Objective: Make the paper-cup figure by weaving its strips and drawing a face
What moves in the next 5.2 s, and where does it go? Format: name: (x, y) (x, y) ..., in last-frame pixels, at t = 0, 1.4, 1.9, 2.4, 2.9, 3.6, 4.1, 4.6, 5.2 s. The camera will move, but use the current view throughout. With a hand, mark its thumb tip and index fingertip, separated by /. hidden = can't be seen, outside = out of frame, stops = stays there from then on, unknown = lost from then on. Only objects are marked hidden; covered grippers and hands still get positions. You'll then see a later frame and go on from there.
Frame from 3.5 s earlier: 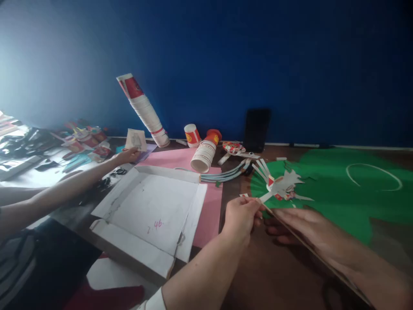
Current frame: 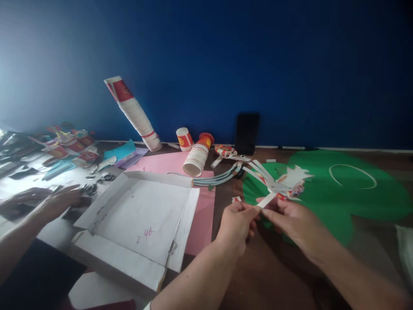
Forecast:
white and red cut paper-cup figure: (281, 186) (277, 190) (271, 192) (270, 192) (269, 192) (271, 187) (274, 183) (279, 179) (281, 181)
left hand: (261, 205)/(254, 213) (262, 215)/(260, 216) (258, 219)/(259, 218) (262, 220)/(258, 218) (262, 218)/(262, 221) (268, 212)/(266, 213) (263, 206)/(264, 211) (265, 203)/(269, 206) (262, 204)/(265, 209)
right hand: (262, 208)/(258, 204) (267, 205)/(267, 213) (264, 219)/(265, 217) (265, 223)/(259, 215) (265, 222)/(266, 221) (265, 210)/(260, 207) (264, 207)/(259, 205) (268, 200)/(263, 200) (270, 201)/(266, 202)

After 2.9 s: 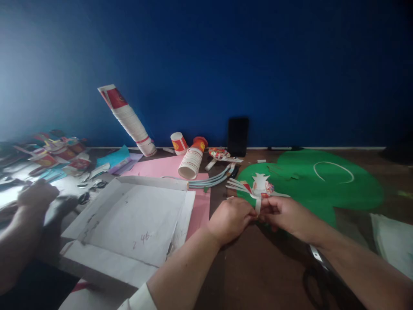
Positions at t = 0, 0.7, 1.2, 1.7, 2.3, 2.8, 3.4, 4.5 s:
white and red cut paper-cup figure: (259, 189) (261, 185) (263, 181) (268, 177) (270, 179) (270, 181) stops
thin wooden skewer: hidden (292, 231) hidden hidden hidden (293, 234) (299, 245) (301, 248)
left hand: (254, 215)/(255, 218) (260, 208)/(258, 210) (255, 203)/(256, 208) (257, 201)/(260, 203) (254, 201)/(256, 206) (258, 199)/(259, 204) (256, 196)/(250, 204) (259, 194)/(255, 204)
right hand: (258, 218)/(258, 217) (256, 207)/(252, 205) (255, 204)/(251, 203) (259, 197)/(255, 198) (261, 198)/(257, 199) (261, 196)/(257, 199) (256, 205)/(251, 199) (257, 204)/(254, 196)

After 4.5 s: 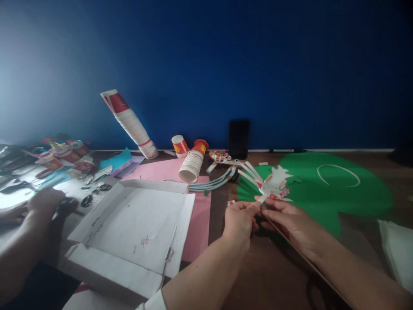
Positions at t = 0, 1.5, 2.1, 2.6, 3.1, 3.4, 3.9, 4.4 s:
left hand: (260, 199)/(257, 209) (258, 197)/(257, 210) (259, 206)/(259, 211) (257, 209)/(255, 211) (261, 201)/(257, 212) stops
right hand: (258, 209)/(255, 201) (260, 208)/(258, 201) (259, 210)/(255, 208) (257, 210)/(254, 213) (260, 210)/(254, 206) stops

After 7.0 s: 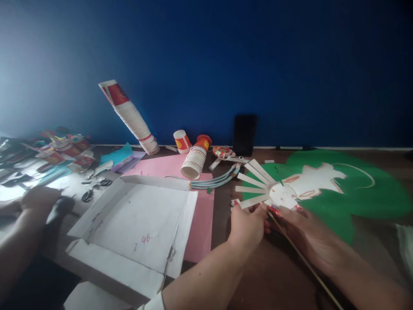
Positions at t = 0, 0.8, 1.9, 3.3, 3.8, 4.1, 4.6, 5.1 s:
white and red cut paper-cup figure: (284, 192) (281, 192) (279, 195) (273, 192) (273, 192) (273, 192) (274, 190) (277, 189)
thin wooden skewer: (305, 260) (306, 261) (307, 264) (304, 259) (308, 262) (309, 262) (310, 261) (321, 263)
left hand: (267, 204)/(269, 211) (270, 202)/(269, 210) (269, 203)/(261, 206) unknown
right hand: (277, 205)/(264, 195) (275, 203)/(263, 199) (265, 218)/(261, 202) (267, 210)/(263, 204) (266, 211)/(265, 206) (269, 212)/(269, 211) (269, 209)/(268, 207) (274, 207)/(271, 201)

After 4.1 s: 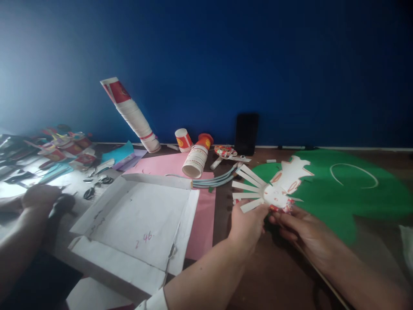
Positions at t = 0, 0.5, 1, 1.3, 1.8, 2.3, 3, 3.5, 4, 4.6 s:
white and red cut paper-cup figure: (276, 192) (276, 190) (280, 189) (279, 191) (260, 179) (264, 186) (277, 192) (275, 193) (275, 192) (280, 192)
thin wooden skewer: (311, 262) (312, 261) (324, 263) (326, 264) (322, 256) (313, 253) (317, 263) (305, 256) (298, 249) (296, 247)
left hand: (269, 205)/(265, 207) (271, 199)/(265, 205) (257, 185)/(257, 195) (263, 199)/(260, 200) (252, 190)/(250, 191) (260, 206)/(258, 199) (263, 208)/(265, 208) (258, 216)/(261, 215) (252, 203)/(252, 210) (257, 201)/(252, 207)
right hand: (271, 211)/(271, 211) (271, 209)/(270, 206) (276, 207)/(273, 201) (274, 210)/(269, 204) (278, 223)/(283, 229) (271, 217)/(266, 215) (267, 215)/(259, 209) (263, 214)/(258, 209) (262, 214)/(258, 209) (264, 213)/(257, 205)

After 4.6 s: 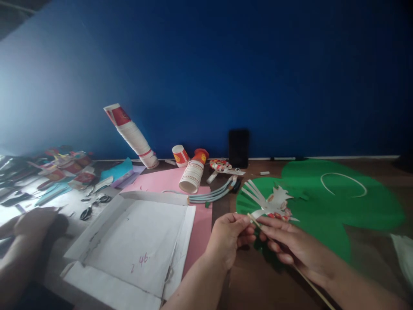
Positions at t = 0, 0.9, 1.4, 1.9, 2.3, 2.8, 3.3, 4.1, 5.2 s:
thin wooden skewer: (292, 263) (295, 269) (288, 264) (291, 261) (296, 261) (298, 269) (294, 269) (296, 272) (297, 281)
left hand: (252, 215)/(248, 221) (255, 212)/(250, 222) (253, 216)/(247, 224) (243, 213)/(246, 214) (255, 226)/(259, 225) (252, 228)/(249, 230) (250, 233)/(245, 234) (249, 227)/(251, 226) (257, 222)/(256, 229)
right hand: (259, 227)/(252, 219) (255, 229)/(250, 226) (252, 223)/(249, 225) (257, 221)/(258, 232) (260, 222)/(262, 229) (259, 229)/(263, 242) (255, 233)/(257, 244) (255, 231)/(262, 245) (255, 229)/(257, 240)

